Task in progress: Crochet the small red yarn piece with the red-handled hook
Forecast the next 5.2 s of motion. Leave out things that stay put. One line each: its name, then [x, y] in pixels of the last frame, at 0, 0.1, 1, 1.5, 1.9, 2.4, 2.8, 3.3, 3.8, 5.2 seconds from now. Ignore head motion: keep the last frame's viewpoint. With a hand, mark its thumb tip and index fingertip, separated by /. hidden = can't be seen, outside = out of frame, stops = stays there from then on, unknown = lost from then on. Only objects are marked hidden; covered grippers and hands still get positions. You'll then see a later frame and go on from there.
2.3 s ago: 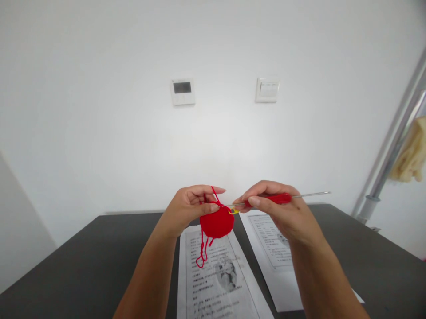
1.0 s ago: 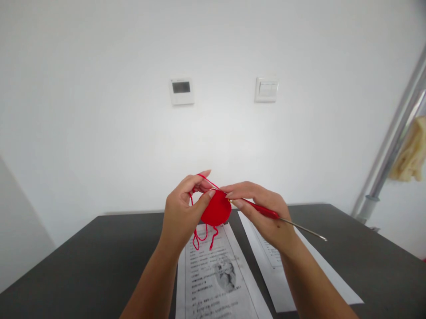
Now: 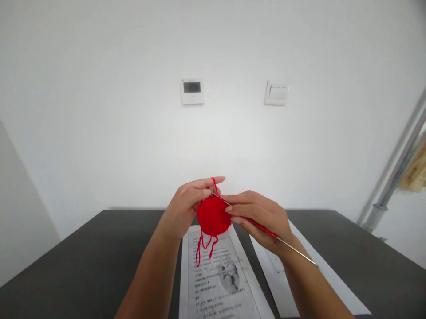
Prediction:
red crocheted yarn piece with yellow stitch marker: [214, 215] [215, 215] [204, 225] [201, 223] [201, 224] [203, 224] [203, 224] [212, 218] [213, 217] [220, 218]
red-handled crochet hook: [262, 228] [263, 229] [279, 231] [287, 235] [287, 227] [287, 219] [286, 220] [277, 209] [276, 224] [274, 206]
left hand: [216, 190]/[224, 180] [221, 198]/[225, 180] [218, 215]/[226, 182] [214, 214]/[232, 190] [212, 216]/[231, 194] [216, 219]/[230, 198] [216, 219]/[229, 197] [223, 219]/[227, 204] [226, 212]/[228, 199] [225, 200]/[225, 185]
right hand: [233, 218]/[223, 214] [233, 218]/[223, 214] [241, 224]/[230, 218] [247, 228]/[238, 223] [250, 224]/[243, 221] [254, 219]/[249, 218] [254, 218]/[249, 218] [257, 208]/[251, 213] [243, 215]/[236, 212] [245, 203]/[244, 202]

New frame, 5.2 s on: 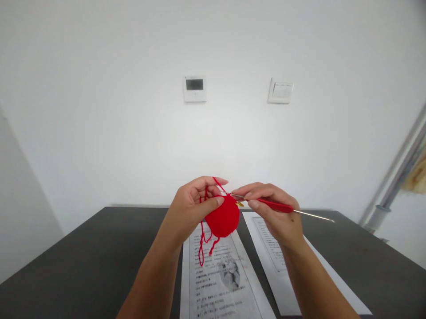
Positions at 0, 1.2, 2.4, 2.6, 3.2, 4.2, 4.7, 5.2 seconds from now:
red crocheted yarn piece with yellow stitch marker: [222, 216] [221, 215] [230, 209] [228, 207] [221, 208] [223, 206] [223, 207] [221, 209]
red-handled crochet hook: [277, 206] [289, 214] [268, 227] [259, 232] [253, 226] [270, 213] [267, 216] [280, 207]
left hand: [228, 198]/[227, 184] [221, 201]/[227, 187] [233, 191]/[228, 174] [232, 190]/[227, 173] [225, 191]/[223, 172] [222, 190]/[226, 177] [221, 190]/[227, 179] [226, 195]/[228, 184]
right hand: [248, 202]/[246, 201] [255, 209]/[249, 209] [241, 208]/[233, 208] [236, 205]/[229, 207] [232, 204]/[225, 202] [245, 203]/[235, 200] [246, 206]/[235, 204] [249, 204]/[244, 204]

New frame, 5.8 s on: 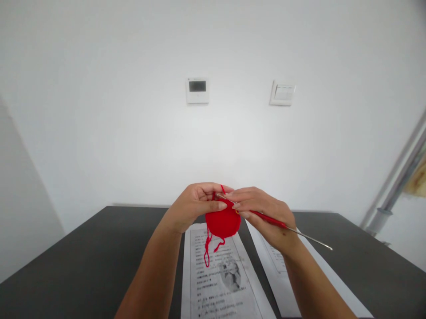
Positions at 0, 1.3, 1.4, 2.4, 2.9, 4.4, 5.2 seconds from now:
red crocheted yarn piece with yellow stitch marker: [223, 218] [224, 213] [224, 213] [215, 224] [205, 223] [215, 216] [223, 207]
red-handled crochet hook: [271, 220] [273, 218] [273, 217] [276, 226] [287, 219] [282, 236] [283, 218]
left hand: [230, 205]/[234, 193] [217, 181]/[232, 184] [218, 185]/[233, 185] [232, 215]/[239, 191] [217, 211]/[235, 189] [231, 208]/[234, 196] [234, 196]/[232, 183]
right hand: [240, 213]/[231, 210] [243, 209]/[237, 209] [242, 208]/[236, 209] [242, 222]/[235, 219] [254, 218]/[252, 216] [246, 220]/[238, 217] [248, 208]/[241, 206]

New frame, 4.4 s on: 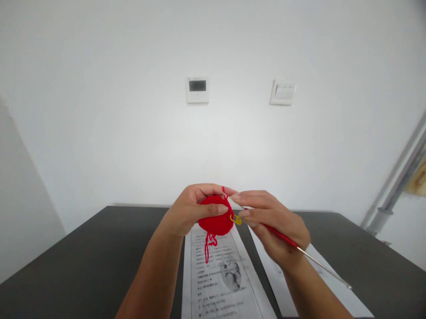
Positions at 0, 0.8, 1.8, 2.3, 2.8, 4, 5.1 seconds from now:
red crocheted yarn piece with yellow stitch marker: [216, 216] [223, 208] [221, 218] [225, 216] [227, 214] [223, 206] [227, 217]
red-handled crochet hook: [282, 237] [284, 218] [283, 208] [289, 215] [272, 222] [257, 216] [279, 204]
left hand: [231, 208]/[234, 196] [235, 197]/[233, 183] [230, 206]/[234, 194] [230, 205]/[234, 194] [225, 201]/[236, 191] [224, 188]/[225, 175] [233, 205]/[227, 207]
right hand: [246, 220]/[239, 218] [249, 208]/[241, 206] [258, 209]/[254, 209] [256, 210]/[247, 215] [245, 210]/[235, 211] [237, 201]/[229, 200] [253, 202]/[250, 203]

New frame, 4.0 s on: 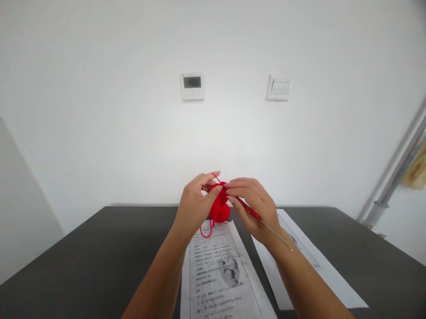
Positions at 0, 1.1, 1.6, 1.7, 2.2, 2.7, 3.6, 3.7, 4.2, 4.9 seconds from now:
red crocheted yarn piece with yellow stitch marker: [220, 204] [222, 214] [219, 208] [218, 206] [217, 212] [219, 206] [210, 211] [208, 211] [205, 213] [200, 215]
red-handled crochet hook: [252, 213] [274, 200] [271, 212] [273, 208] [267, 213] [248, 218] [253, 209] [257, 208] [268, 210] [275, 211]
left hand: [220, 185]/[221, 173] [228, 202]/[223, 204] [227, 199]/[225, 201] [227, 195]/[228, 193] [231, 198]/[229, 176] [223, 189]/[219, 167] [219, 199]/[227, 181] [218, 200]/[227, 180] [215, 197]/[226, 178] [210, 202]/[228, 186]
right hand: [233, 198]/[224, 197] [248, 199]/[245, 199] [240, 205]/[230, 205] [242, 202]/[234, 201] [236, 207]/[228, 205] [228, 201]/[220, 197] [226, 202]/[222, 199] [228, 202]/[224, 198] [235, 203]/[229, 198] [245, 208]/[241, 203]

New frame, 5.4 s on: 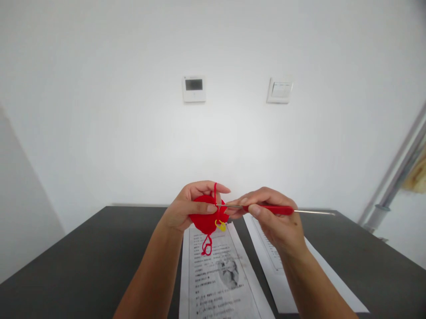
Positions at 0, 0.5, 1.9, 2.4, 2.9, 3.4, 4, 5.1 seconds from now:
red crocheted yarn piece with yellow stitch marker: [208, 214] [213, 215] [223, 219] [224, 218] [226, 213] [222, 207] [226, 205] [223, 208]
red-handled crochet hook: [275, 209] [265, 218] [283, 204] [293, 212] [293, 219] [274, 225] [256, 232] [275, 213]
left hand: [218, 208]/[225, 193] [227, 206]/[231, 180] [228, 202]/[231, 187] [228, 200]/[232, 187] [225, 197]/[235, 187] [226, 194]/[223, 172] [234, 190]/[225, 169] [228, 196]/[233, 183]
right hand: [248, 207]/[243, 205] [235, 210]/[225, 205] [261, 203]/[255, 205] [258, 207]/[248, 211] [254, 209]/[241, 211] [241, 212]/[234, 206] [234, 206]/[228, 205] [248, 204]/[241, 209]

